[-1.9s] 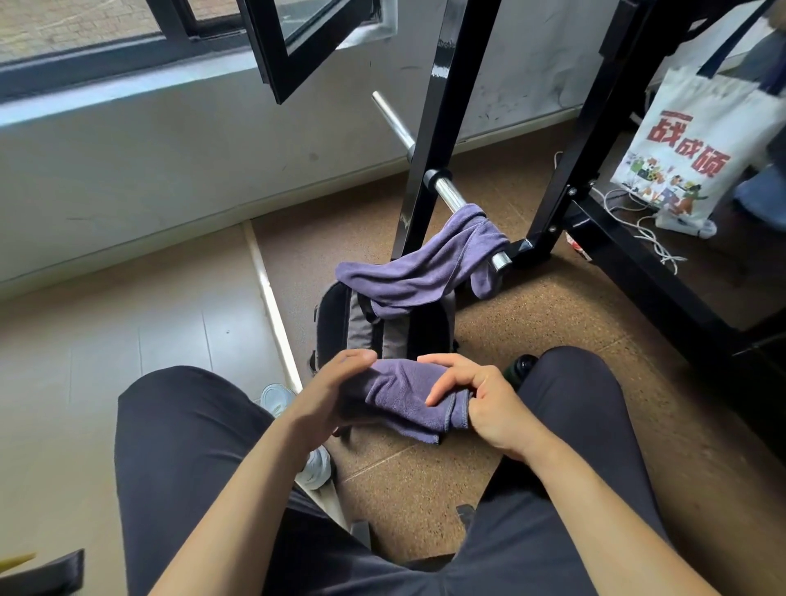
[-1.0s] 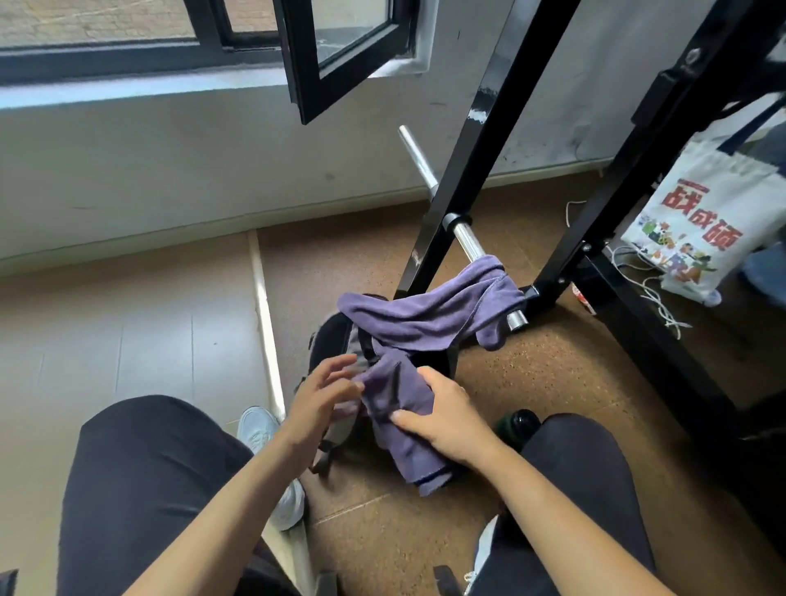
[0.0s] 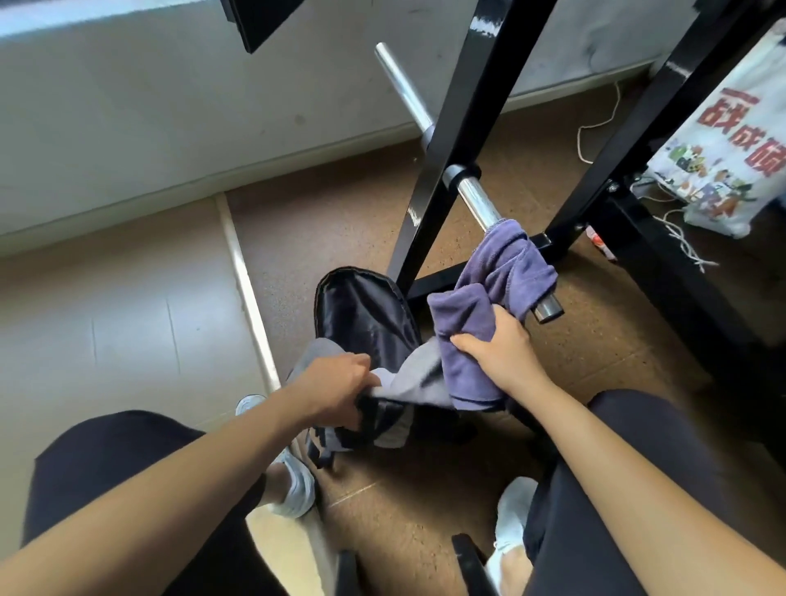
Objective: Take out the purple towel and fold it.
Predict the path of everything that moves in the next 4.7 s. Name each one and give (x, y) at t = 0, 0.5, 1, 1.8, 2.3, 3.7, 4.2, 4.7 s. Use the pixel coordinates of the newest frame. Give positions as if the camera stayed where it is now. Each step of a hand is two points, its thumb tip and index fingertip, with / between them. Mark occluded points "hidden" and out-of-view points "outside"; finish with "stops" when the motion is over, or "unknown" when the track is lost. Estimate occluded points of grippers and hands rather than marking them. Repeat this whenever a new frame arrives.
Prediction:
purple towel: (467, 348) (356, 352) (355, 401) (339, 430) hidden hidden hidden hidden
purple towel: (510, 268) (510, 268) (510, 268) (510, 268) (510, 268) (510, 268) (508, 261) (563, 354)
gray and black backpack: (375, 369) (358, 416) (355, 419) (350, 419) (349, 425) (376, 357) (394, 382) (394, 382)
left hand: (360, 413)/(366, 399) (357, 500)/(372, 466) (354, 495)/(349, 455) (384, 378)/(388, 354) (333, 340)/(323, 358) (364, 343)/(337, 319) (520, 304)/(507, 307) (597, 238)/(622, 237)
right hand: (454, 339)/(468, 318) (349, 367)/(355, 344) (352, 405)/(360, 390) (385, 485)/(376, 475) (402, 453)/(390, 458) (488, 357)/(478, 343) (519, 297)/(530, 233) (565, 306)/(587, 235)

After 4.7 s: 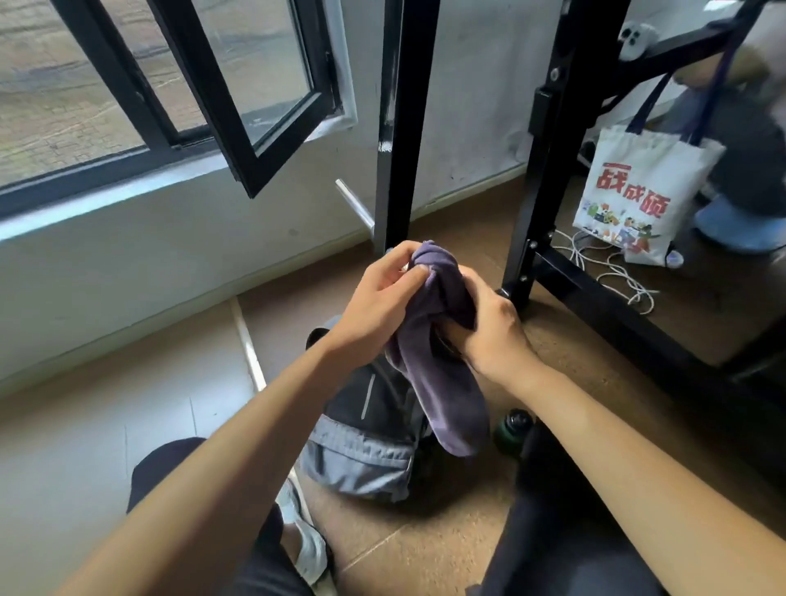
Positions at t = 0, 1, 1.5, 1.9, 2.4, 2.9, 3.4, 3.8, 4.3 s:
purple towel: (436, 344) (378, 491) (356, 504) (347, 503) (368, 456) (357, 441) (359, 431) (347, 432) (340, 431)
left hand: (426, 274)/(441, 271) (352, 456)/(372, 452) (333, 457)/(361, 472) (312, 448)/(359, 457) (307, 434)/(312, 431) (284, 399)/(278, 402) (279, 448)/(288, 413) (265, 423)/(260, 415) (247, 440)/(253, 414)
right hand: (440, 318)/(440, 274) (399, 449)/(389, 483) (382, 451)/(362, 493) (362, 487)/(351, 484) (426, 435)/(416, 417) (432, 408)/(432, 375) (429, 376)/(416, 370) (440, 380)/(428, 380) (438, 398)/(420, 380)

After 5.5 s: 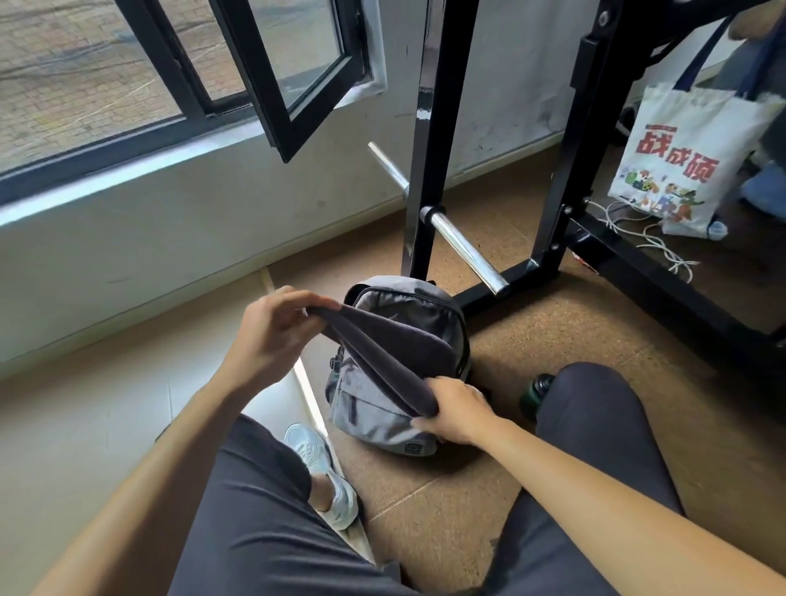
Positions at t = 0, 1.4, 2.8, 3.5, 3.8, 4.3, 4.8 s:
purple towel: (387, 354) (409, 398) (419, 407) (418, 409) (413, 423) (420, 410) (420, 414)
left hand: (321, 320)/(337, 307) (406, 396)/(402, 405) (395, 387)/(384, 396) (402, 396)/(415, 391) (391, 398)/(401, 394) (401, 428)/(385, 376) (392, 421)/(393, 409)
right hand: (410, 421)/(418, 399) (420, 383)/(417, 404) (447, 384)/(428, 380) (464, 329)/(424, 347) (435, 398)/(430, 391) (438, 421)/(449, 356) (444, 419)/(444, 405)

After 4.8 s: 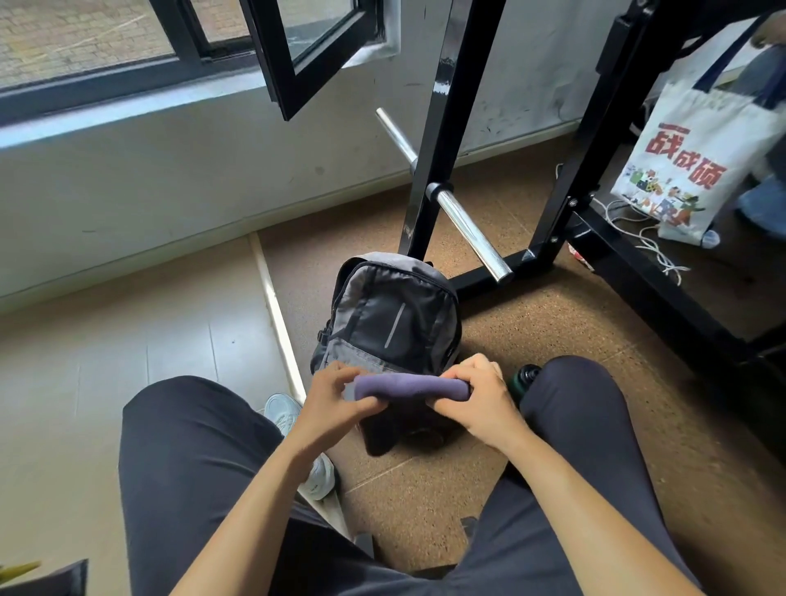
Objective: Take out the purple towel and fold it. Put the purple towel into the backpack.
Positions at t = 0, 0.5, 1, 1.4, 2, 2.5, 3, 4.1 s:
purple towel: (410, 396) (415, 406) (414, 387) (408, 377) (409, 398) (408, 417) (435, 385) (432, 350)
left hand: (382, 401)/(383, 389) (402, 403)/(401, 403) (389, 401)/(390, 368) (374, 386)/(387, 373) (386, 386)/(378, 371) (394, 391)/(398, 373) (412, 331)/(417, 316) (364, 363)/(375, 361)
right hand: (433, 402)/(435, 389) (446, 364)/(433, 369) (429, 399)/(421, 382) (446, 389)/(438, 356) (427, 413)/(428, 368) (404, 436)/(400, 361) (431, 396)/(425, 343) (444, 368)/(423, 336)

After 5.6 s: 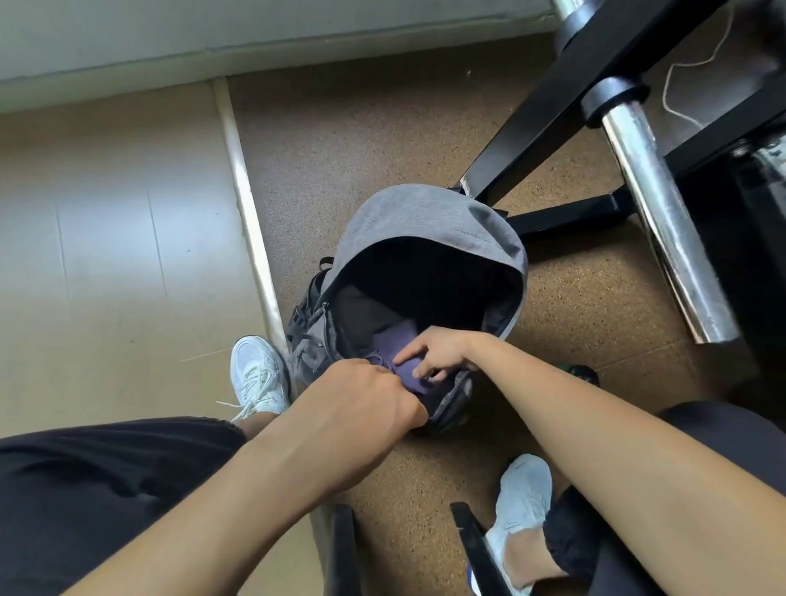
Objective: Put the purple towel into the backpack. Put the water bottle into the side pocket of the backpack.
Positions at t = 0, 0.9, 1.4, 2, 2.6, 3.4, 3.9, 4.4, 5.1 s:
gray and black backpack: (405, 305) (422, 309) (420, 300) (420, 300) (409, 299) (394, 287) (385, 283) (396, 296) (403, 312)
green water bottle with black cap: (581, 375) (581, 375) (581, 375) (561, 385) (519, 345) (524, 327) (516, 333) (509, 361) (496, 392)
left hand: (369, 407)/(383, 423) (431, 315)/(449, 309) (457, 363)/(472, 328) (500, 323)/(537, 262) (403, 300)/(399, 299) (471, 381)/(474, 360) (456, 379)/(464, 363) (461, 403)/(456, 389) (449, 422)/(452, 410)
right hand: (429, 378)/(403, 367) (551, 357)/(542, 349) (593, 407)/(623, 376) (558, 404)/(571, 374) (548, 340)/(546, 343) (542, 316)/(560, 316) (533, 324)/(545, 327) (520, 341)/(531, 344) (503, 385)/(519, 376)

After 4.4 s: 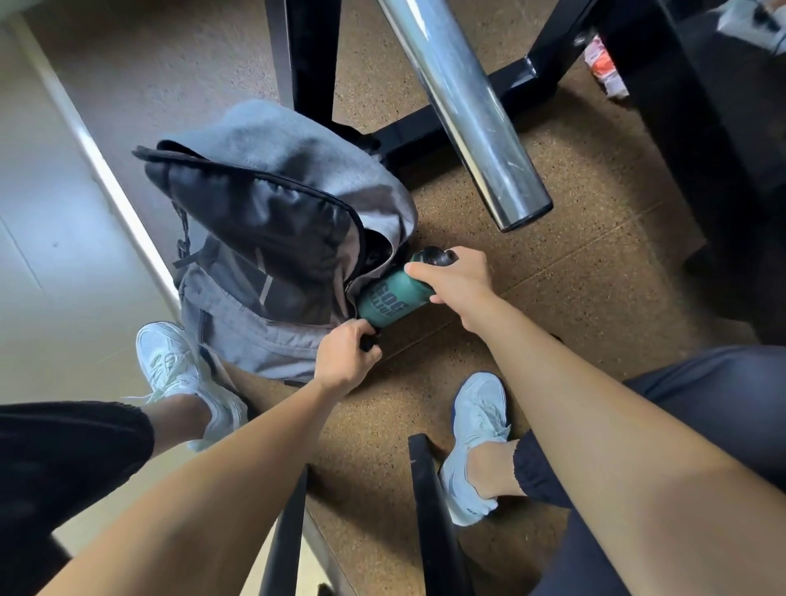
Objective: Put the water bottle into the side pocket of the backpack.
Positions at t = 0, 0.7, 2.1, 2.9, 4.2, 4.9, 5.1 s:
gray and black backpack: (285, 243) (289, 259) (301, 271) (330, 261) (333, 255) (339, 260) (339, 260)
green water bottle with black cap: (403, 290) (391, 336) (369, 357) (380, 343) (405, 349) hidden hidden
green water bottle with black cap: (522, 355) (522, 355) (522, 355) (522, 355) (531, 348) (400, 374) (274, 361)
left hand: (377, 344)/(372, 330) (361, 368)/(366, 354) (399, 312)/(398, 283) (386, 264)/(349, 284) (411, 269)/(396, 285) (405, 360)/(412, 311) (326, 370)/(323, 300)
right hand: (409, 265)/(427, 265) (394, 319)/(417, 304) (365, 350)/(385, 342) (359, 337)/(379, 311) (515, 366)/(539, 331) (426, 337)/(432, 309) (301, 305)/(327, 276)

